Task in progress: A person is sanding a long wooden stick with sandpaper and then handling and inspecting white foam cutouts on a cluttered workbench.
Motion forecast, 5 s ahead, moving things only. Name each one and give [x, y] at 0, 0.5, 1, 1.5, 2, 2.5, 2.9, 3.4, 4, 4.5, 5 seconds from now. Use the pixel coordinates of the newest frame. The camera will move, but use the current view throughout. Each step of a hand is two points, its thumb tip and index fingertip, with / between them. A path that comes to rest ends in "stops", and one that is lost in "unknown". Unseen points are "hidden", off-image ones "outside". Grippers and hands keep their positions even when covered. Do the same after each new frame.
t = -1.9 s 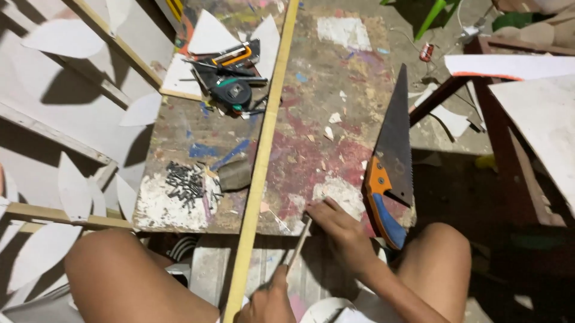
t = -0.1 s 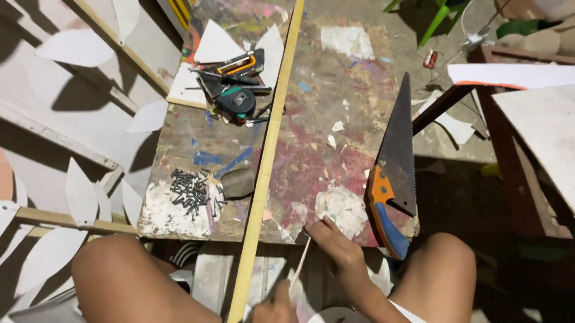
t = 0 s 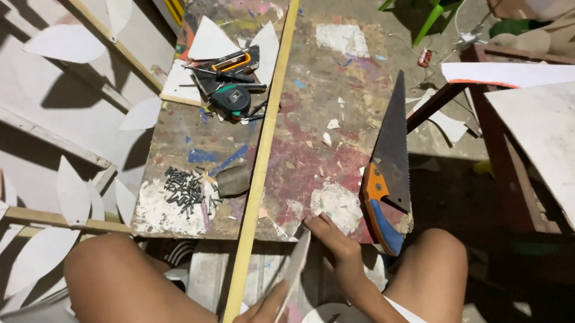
white leaf-shaped cutout: [294, 274] [293, 272] [302, 268] [312, 275] [313, 263] [312, 266] [315, 267] [321, 268] [313, 269] [330, 261] [339, 253]
left hand: [287, 312]/[283, 279] [285, 289]/[286, 283] [297, 292]/[296, 285] [310, 291]/[309, 286] [307, 282]/[310, 274] [306, 288]/[304, 277] [306, 288]/[304, 278] [310, 287]/[308, 279] [314, 288]/[312, 276] [327, 282]/[326, 259] [328, 278]/[335, 262]
right hand: [327, 242]/[307, 224] [313, 263]/[305, 239] [326, 262]/[311, 237] [330, 263]/[318, 243] [338, 289]/[320, 267] [352, 264]/[332, 242] [348, 248]/[332, 226] [357, 258]/[335, 231] [347, 254]/[334, 236] [360, 256]/[344, 231] [365, 297]/[344, 258]

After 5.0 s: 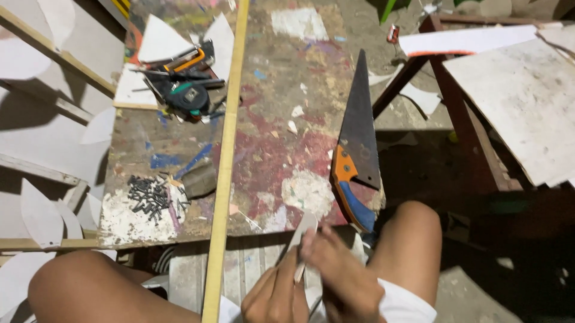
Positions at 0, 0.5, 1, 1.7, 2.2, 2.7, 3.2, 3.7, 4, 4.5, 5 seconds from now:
white leaf-shaped cutout: [301, 240] [311, 240] [313, 240] [316, 238] [315, 236] [313, 237] [297, 264] [306, 284] [308, 304] [307, 291] [310, 287]
dark folded sandpaper: hidden hidden hidden hidden hidden [345, 213] [359, 232] [333, 292] [318, 293] [343, 247] [344, 221]
left hand: [292, 266]/[298, 250] [305, 268]/[311, 248] [314, 271]/[316, 244] [317, 270]/[320, 242] [318, 258]/[320, 236] [315, 256]/[315, 234] [286, 242]/[291, 249] [301, 250]/[309, 282] [308, 254]/[314, 287] [303, 251]/[294, 285] [302, 251]/[292, 288]
right hand: [330, 280]/[308, 245] [340, 264]/[317, 245] [348, 251]/[327, 230] [357, 268]/[335, 235] [349, 260]/[332, 230] [355, 212]/[349, 195] [370, 230]/[365, 219] [331, 278]/[330, 271] [324, 269]/[341, 267] [343, 235]/[352, 242] [339, 229]/[349, 234]

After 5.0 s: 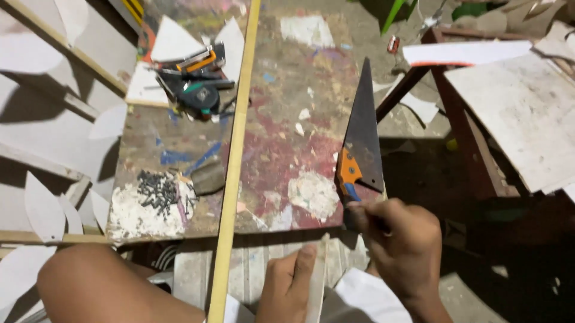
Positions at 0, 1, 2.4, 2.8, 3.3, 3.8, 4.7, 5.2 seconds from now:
white leaf-shaped cutout: [317, 283] [303, 266] [286, 270] [284, 261] [273, 255] stops
dark folded sandpaper: [354, 218] [336, 258] [333, 250] hidden hidden hidden [293, 257] [294, 243]
left hand: [310, 248]/[300, 284] [309, 260]/[296, 250] [291, 288]/[281, 259] [284, 279]/[282, 249] [269, 271]/[270, 243] [275, 270]/[274, 243] [268, 274]/[269, 248] [271, 284]/[271, 250]
right hand: [350, 226]/[358, 231] [346, 243]/[343, 248] [337, 256]/[335, 244] [319, 232]/[316, 227] [321, 260]/[311, 234] [306, 247]/[296, 236] [297, 262]/[299, 241] [311, 227]/[301, 216]

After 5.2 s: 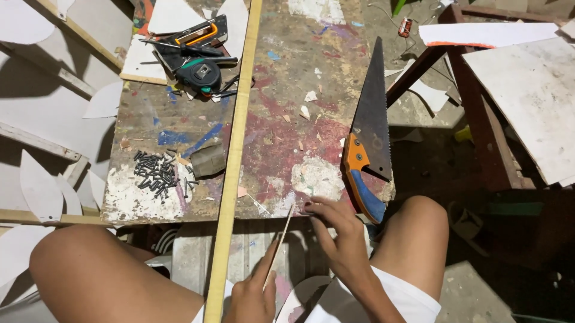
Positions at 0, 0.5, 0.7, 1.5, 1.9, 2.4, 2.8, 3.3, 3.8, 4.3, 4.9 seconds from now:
white leaf-shaped cutout: [278, 248] [279, 249] [279, 249] [276, 255] [274, 256] [274, 254] [271, 250] [275, 253] [280, 251] [277, 246] [283, 236]
dark folded sandpaper: [297, 233] [298, 217] [297, 218] hidden hidden hidden hidden hidden hidden hidden hidden
left hand: [273, 275]/[273, 240] [269, 282]/[273, 239] [268, 282]/[274, 240] [272, 278]/[273, 242] [270, 275]/[274, 247] [272, 274]/[275, 240] [268, 272]/[270, 256] [273, 275]/[273, 260] [271, 276]/[270, 251] [277, 275]/[277, 250] [282, 257]/[280, 230]
right hand: [317, 218]/[307, 206] [301, 222]/[299, 210] [303, 224]/[296, 206] [292, 252]/[283, 240] [286, 246]/[280, 230] [304, 248]/[282, 229] [286, 259]/[273, 238] [284, 257]/[272, 241] [310, 238]/[284, 216] [315, 257]/[283, 238] [303, 243]/[279, 225]

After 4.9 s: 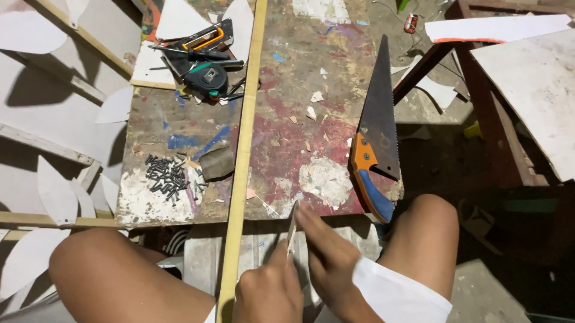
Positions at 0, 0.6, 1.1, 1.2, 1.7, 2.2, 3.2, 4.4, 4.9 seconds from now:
white leaf-shaped cutout: [291, 237] [286, 240] [280, 243] [284, 237] [287, 243] [295, 236] [293, 230] [297, 227] [304, 218]
left hand: [291, 257]/[288, 231] [287, 253]/[286, 232] [280, 247]/[283, 235] [279, 246]/[282, 236] [286, 249]/[286, 240] [289, 244]/[290, 234] [294, 246]/[293, 222] [309, 231]/[301, 210] [289, 240]/[301, 210]
right hand: [312, 243]/[288, 226] [301, 236]/[285, 220] [304, 226]/[289, 210] [305, 225]/[289, 209] [319, 231]/[296, 211] [316, 217]/[296, 201] [317, 237]/[304, 222] [329, 218]/[313, 196] [340, 243]/[311, 224]

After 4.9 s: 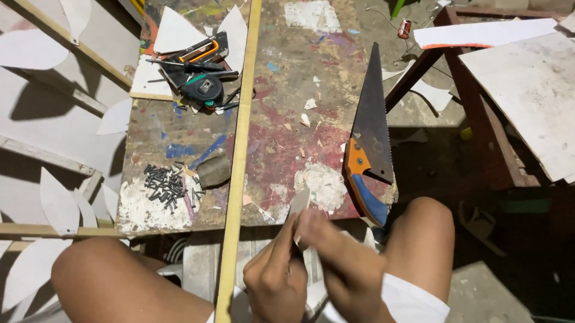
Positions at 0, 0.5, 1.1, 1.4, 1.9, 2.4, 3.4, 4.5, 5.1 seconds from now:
white leaf-shaped cutout: [296, 224] [296, 224] [284, 240] [284, 246] [283, 256] [285, 263] [290, 258] [293, 247] [290, 250]
left hand: [283, 247]/[293, 217] [286, 245]/[293, 218] [289, 238]/[286, 229] [285, 253]/[283, 238] [280, 274]/[279, 254] [285, 283]/[280, 268] [288, 269]/[289, 243] [286, 272]/[288, 243] [286, 272]/[284, 247]
right hand: [330, 248]/[301, 230] [321, 242]/[301, 227] [316, 223]/[291, 210] [315, 223]/[290, 208] [315, 229]/[293, 208] [316, 231]/[296, 215] [307, 236]/[298, 224] [314, 227]/[302, 209] [315, 223]/[304, 208]

